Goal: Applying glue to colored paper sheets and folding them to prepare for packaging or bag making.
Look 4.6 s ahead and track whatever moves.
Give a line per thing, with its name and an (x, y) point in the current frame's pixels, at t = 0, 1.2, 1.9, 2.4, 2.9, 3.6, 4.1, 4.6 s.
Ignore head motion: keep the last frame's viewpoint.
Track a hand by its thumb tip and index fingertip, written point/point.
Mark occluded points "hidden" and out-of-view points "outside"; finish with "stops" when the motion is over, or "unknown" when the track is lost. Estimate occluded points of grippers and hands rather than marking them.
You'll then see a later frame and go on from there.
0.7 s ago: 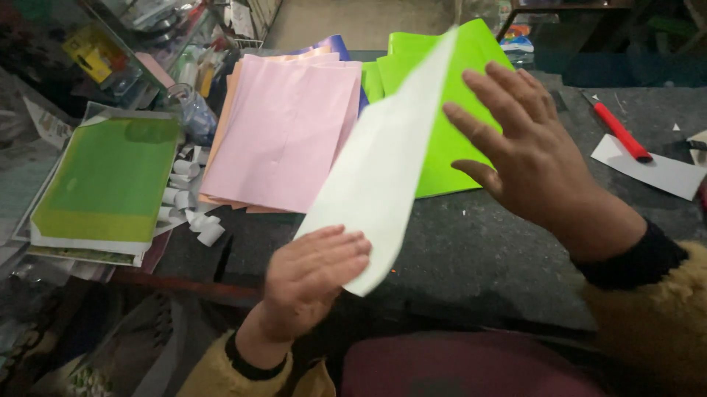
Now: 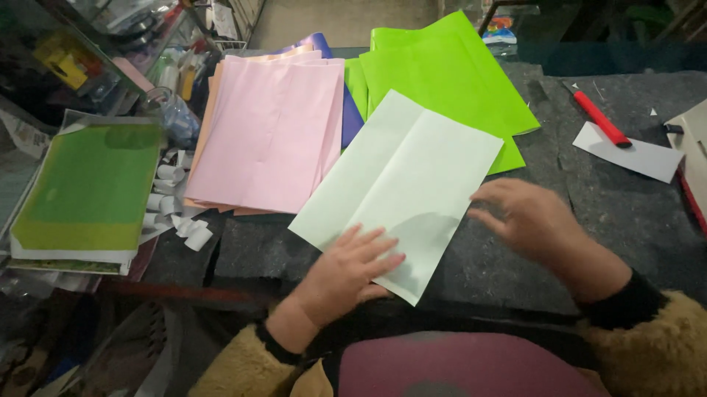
green paper sheet with white back: (398, 193) (398, 189) (404, 193) (480, 149) (495, 150) (448, 184) stops
left hand: (388, 288)/(401, 265) (400, 284)/(401, 266) (356, 236)/(276, 188) (328, 207)/(328, 199) (343, 203)/(356, 191) (435, 247)/(443, 213) (468, 232)/(452, 180) (463, 220)/(449, 177)
right hand: (477, 217)/(476, 203) (482, 217)/(473, 194) (492, 139)/(487, 140) unknown

